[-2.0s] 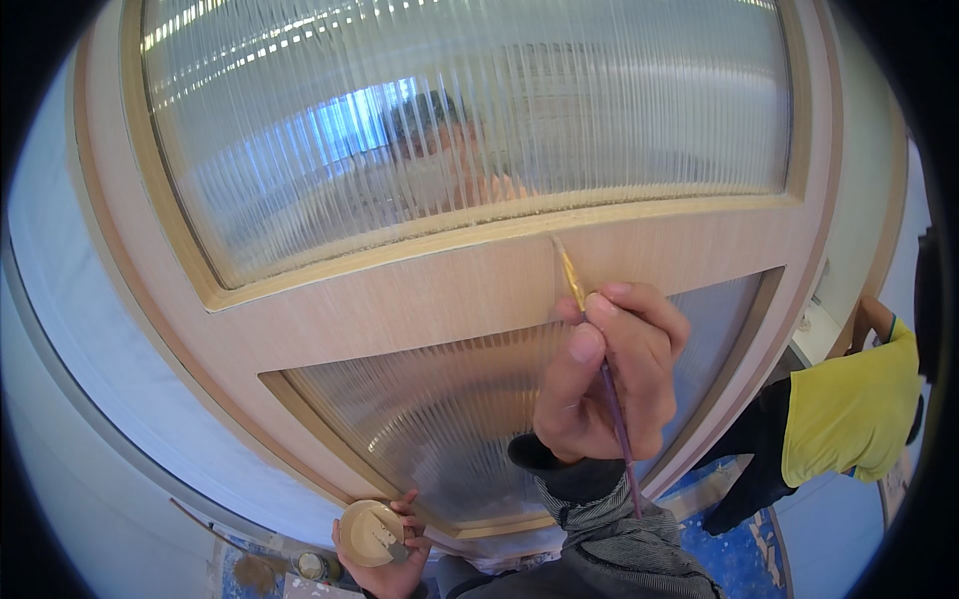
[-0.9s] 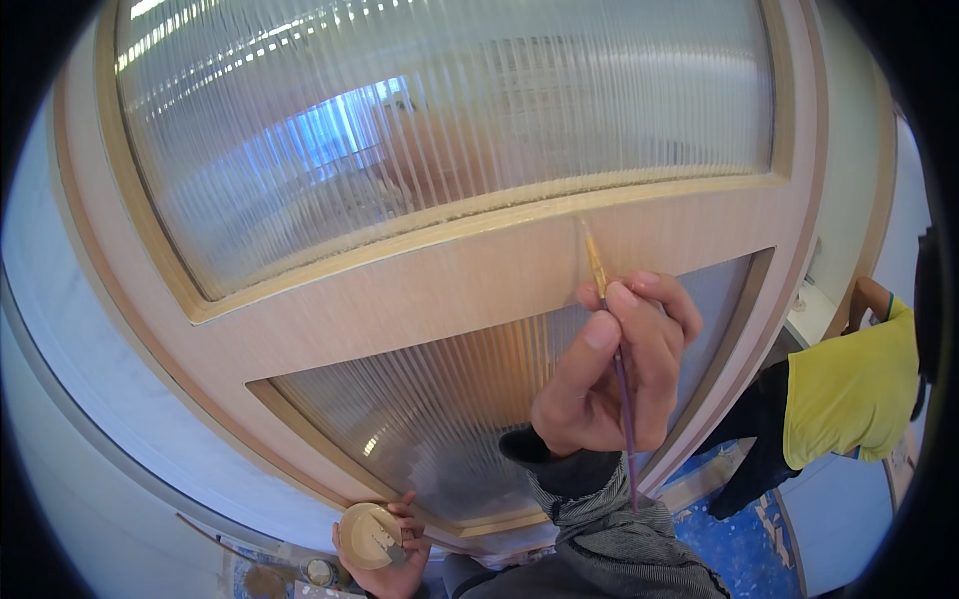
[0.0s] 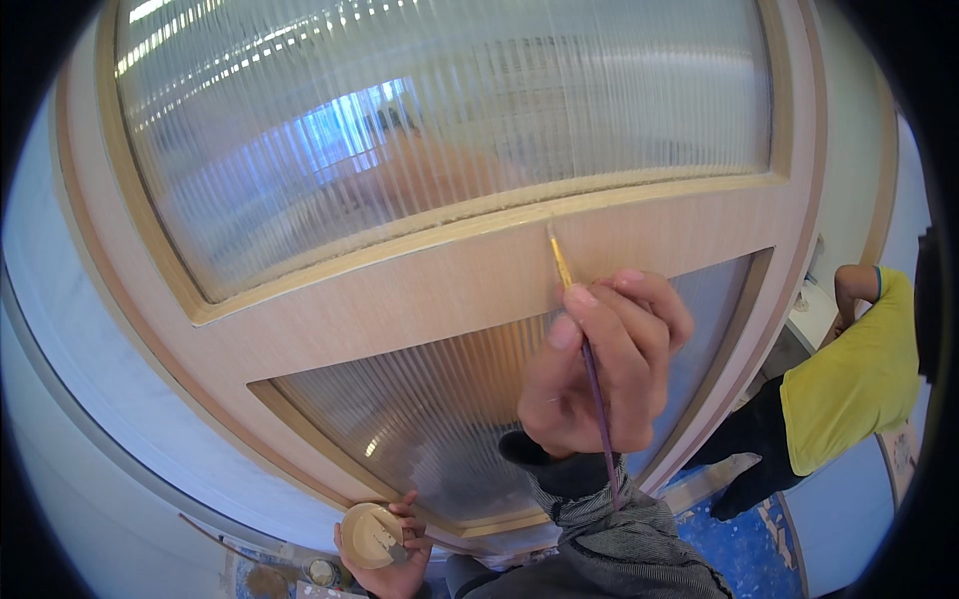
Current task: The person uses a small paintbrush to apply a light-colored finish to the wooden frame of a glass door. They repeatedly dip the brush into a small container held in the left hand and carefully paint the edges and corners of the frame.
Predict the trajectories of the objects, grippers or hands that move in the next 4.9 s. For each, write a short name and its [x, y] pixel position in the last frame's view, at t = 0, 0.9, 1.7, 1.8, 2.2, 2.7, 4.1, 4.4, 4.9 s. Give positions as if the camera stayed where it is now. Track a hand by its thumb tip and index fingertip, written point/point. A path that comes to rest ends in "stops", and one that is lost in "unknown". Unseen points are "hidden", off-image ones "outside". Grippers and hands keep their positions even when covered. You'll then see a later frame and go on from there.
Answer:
thin purple paintbrush: [589, 359] [501, 501] [409, 502] [408, 502] [408, 501] [409, 503] [504, 361] stops
small bowl of beige filler with scraper: [372, 536] [379, 533] [382, 527] [382, 526] [382, 527] [389, 524] [370, 529] stops
left hand: [350, 531]/[382, 504] [334, 526]/[408, 496] [344, 521]/[373, 495] [344, 522]/[373, 495] [345, 521]/[375, 493] [345, 518]/[381, 489] [334, 522]/[381, 498] stops
right hand: [553, 318]/[565, 289] [470, 488]/[494, 484] [384, 536]/[383, 525] [383, 536]/[384, 526] [385, 535]/[384, 529] [396, 507]/[388, 500] [469, 335]/[473, 307] [468, 333]/[472, 305] [473, 331]/[481, 300]

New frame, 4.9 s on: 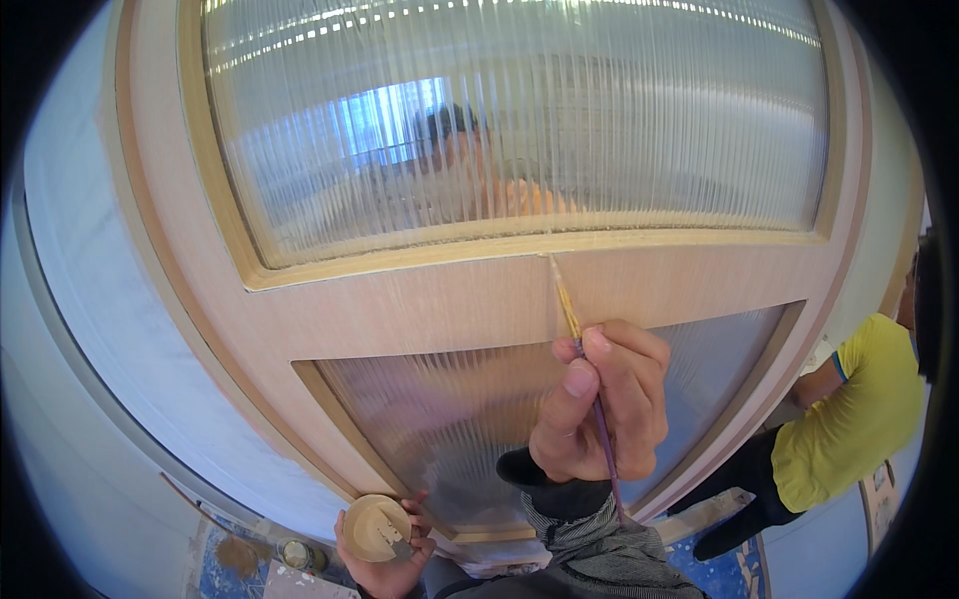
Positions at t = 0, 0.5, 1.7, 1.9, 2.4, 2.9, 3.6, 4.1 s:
thin purple paintbrush: [593, 389] [598, 387] [592, 391] [598, 390] [578, 390] [567, 392] [576, 390] [581, 390]
left hand: [339, 516]/[388, 499] [341, 518]/[392, 499] [339, 515]/[397, 498] [336, 510]/[415, 496] [337, 512]/[410, 495] [341, 515]/[392, 498] [336, 512]/[417, 493] [335, 512]/[414, 495]
right hand: [558, 356]/[581, 331] [563, 357]/[587, 332] [559, 359]/[582, 334] [561, 358]/[589, 335] [547, 360]/[569, 336] [531, 359]/[548, 331] [541, 361]/[566, 335] [544, 358]/[566, 333]

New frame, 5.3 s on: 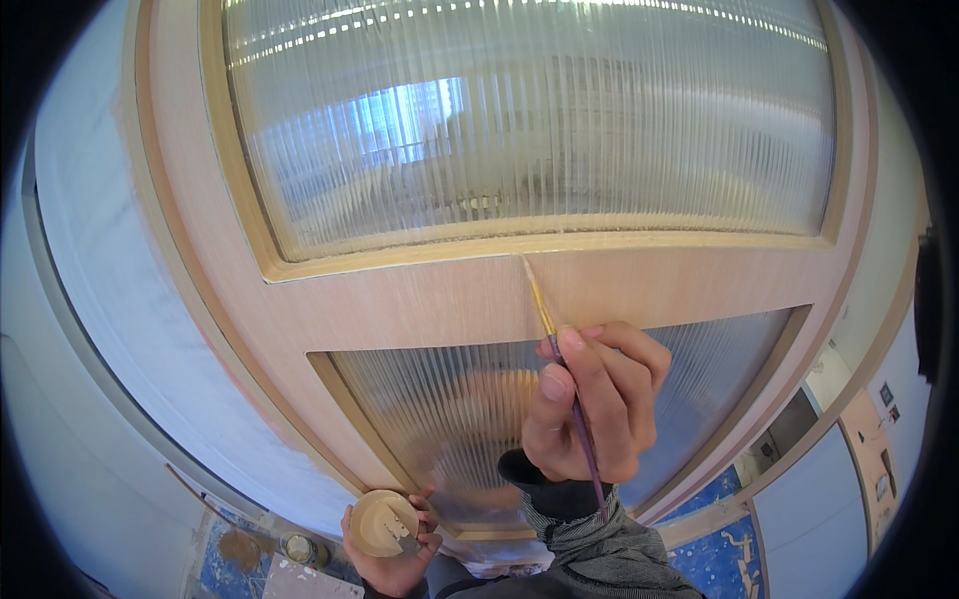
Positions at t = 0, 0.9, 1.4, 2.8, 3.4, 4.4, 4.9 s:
thin purple paintbrush: [571, 388] [583, 389] [564, 386] [593, 392] [606, 388] [578, 393] [572, 388]
left hand: [344, 505]/[423, 492] [344, 505]/[425, 492] [344, 504]/[425, 491] [344, 504]/[424, 491] [379, 519]/[405, 495] [347, 511]/[408, 492] [345, 505]/[427, 491]
right hand: [528, 356]/[552, 331] [547, 356]/[566, 335] [536, 352]/[546, 334] [558, 358]/[575, 336] [572, 359]/[588, 337] [540, 358]/[552, 339] [536, 354]/[543, 334]

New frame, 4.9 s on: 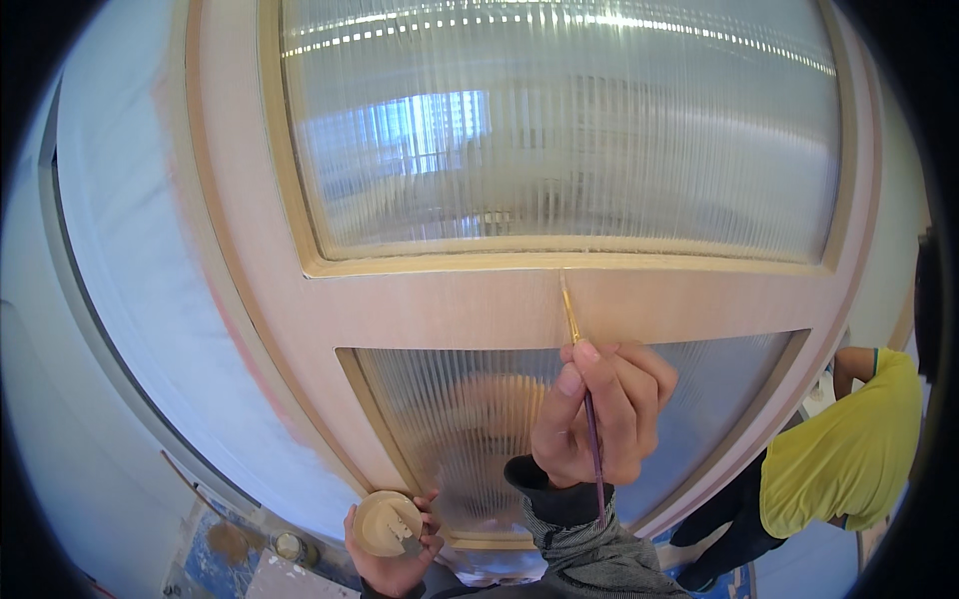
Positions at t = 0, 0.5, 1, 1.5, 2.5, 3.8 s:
thin purple paintbrush: [587, 397] [611, 437] [626, 437] [627, 406] [658, 409] [425, 490]
left hand: [348, 504]/[430, 495] [353, 507]/[402, 491] [347, 504]/[405, 491] [349, 504]/[407, 492] [347, 505]/[416, 491] [360, 501]/[395, 488]
right hand: [554, 365]/[565, 345] [590, 409]/[610, 394] [607, 398]/[631, 377] [609, 365]/[624, 338] [646, 378]/[667, 356] [402, 524]/[403, 512]

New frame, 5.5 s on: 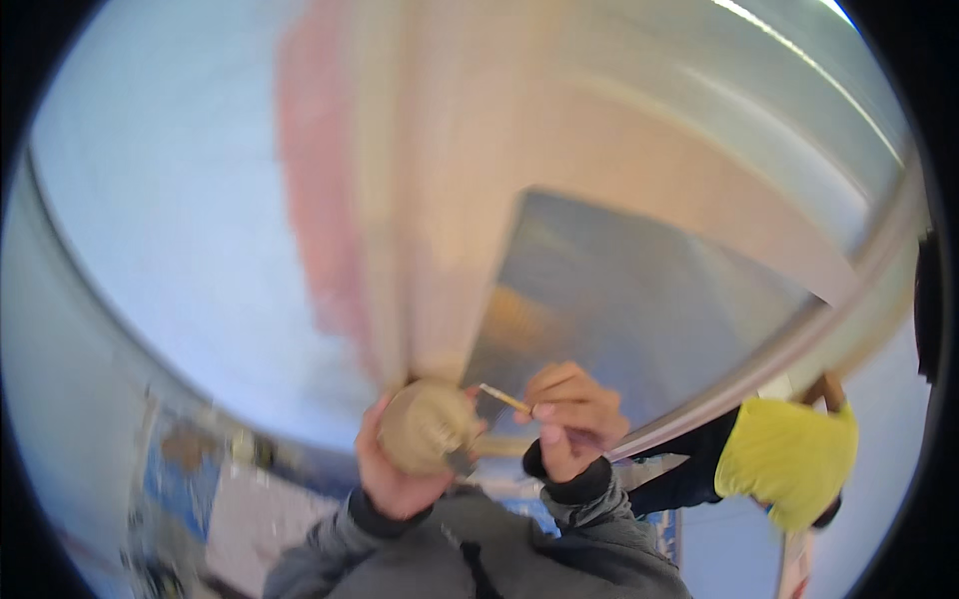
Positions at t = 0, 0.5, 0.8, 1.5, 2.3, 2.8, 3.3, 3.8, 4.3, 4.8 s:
thin purple paintbrush: [539, 415] [705, 333] [709, 320] [713, 309] [723, 314] [719, 310] [713, 306] [716, 308] [725, 314] [727, 319]
small bowl of beige filler with scraper: [427, 428] [407, 424] stops
left hand: [381, 390]/[454, 377] [355, 400]/[425, 385] [358, 401]/[433, 388] [358, 402]/[444, 393] [357, 396]/[442, 392] [361, 394]/[447, 390] unknown
right hand: [541, 413]/[540, 405] [694, 288]/[722, 276] [687, 279]/[719, 267] [703, 274]/[727, 252] [708, 269]/[737, 255] [702, 266]/[733, 255] [693, 263]/[726, 249] [696, 263]/[731, 247] [711, 271]/[738, 258] [724, 270]/[739, 253]

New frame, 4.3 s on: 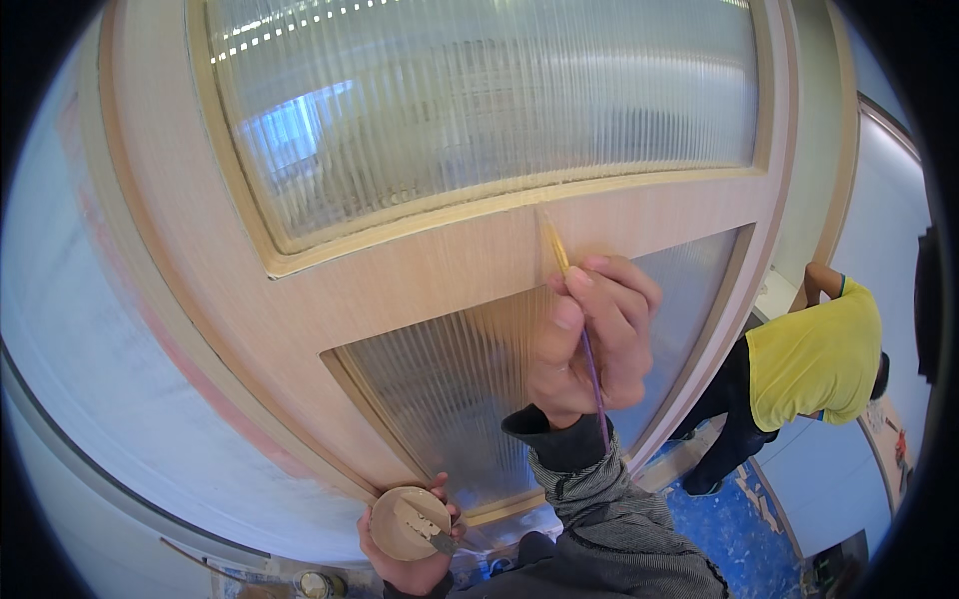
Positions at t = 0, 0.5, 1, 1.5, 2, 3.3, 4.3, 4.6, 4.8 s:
thin purple paintbrush: [583, 328] [589, 332] [588, 330] [572, 336] [572, 335] [549, 335] [586, 345] [587, 357] [599, 360]
small bowl of beige filler with scraper: [409, 524] [409, 521] [411, 521] [411, 522] [411, 522] [409, 521] [427, 515] [424, 532] [417, 537]
left hand: [357, 508]/[435, 478] [358, 506]/[436, 478] [360, 506]/[438, 477] [359, 504]/[437, 477] [358, 505]/[436, 476] [359, 504]/[437, 475] [374, 523]/[428, 491] [369, 527]/[421, 489] [365, 534]/[414, 498]
right hand: [554, 294]/[563, 272] [560, 289]/[569, 263] [563, 289]/[572, 268] [545, 294]/[553, 272] [553, 295]/[556, 268] [510, 305]/[527, 278] [541, 308]/[554, 288] [544, 307]/[557, 290] [556, 301]/[571, 283]

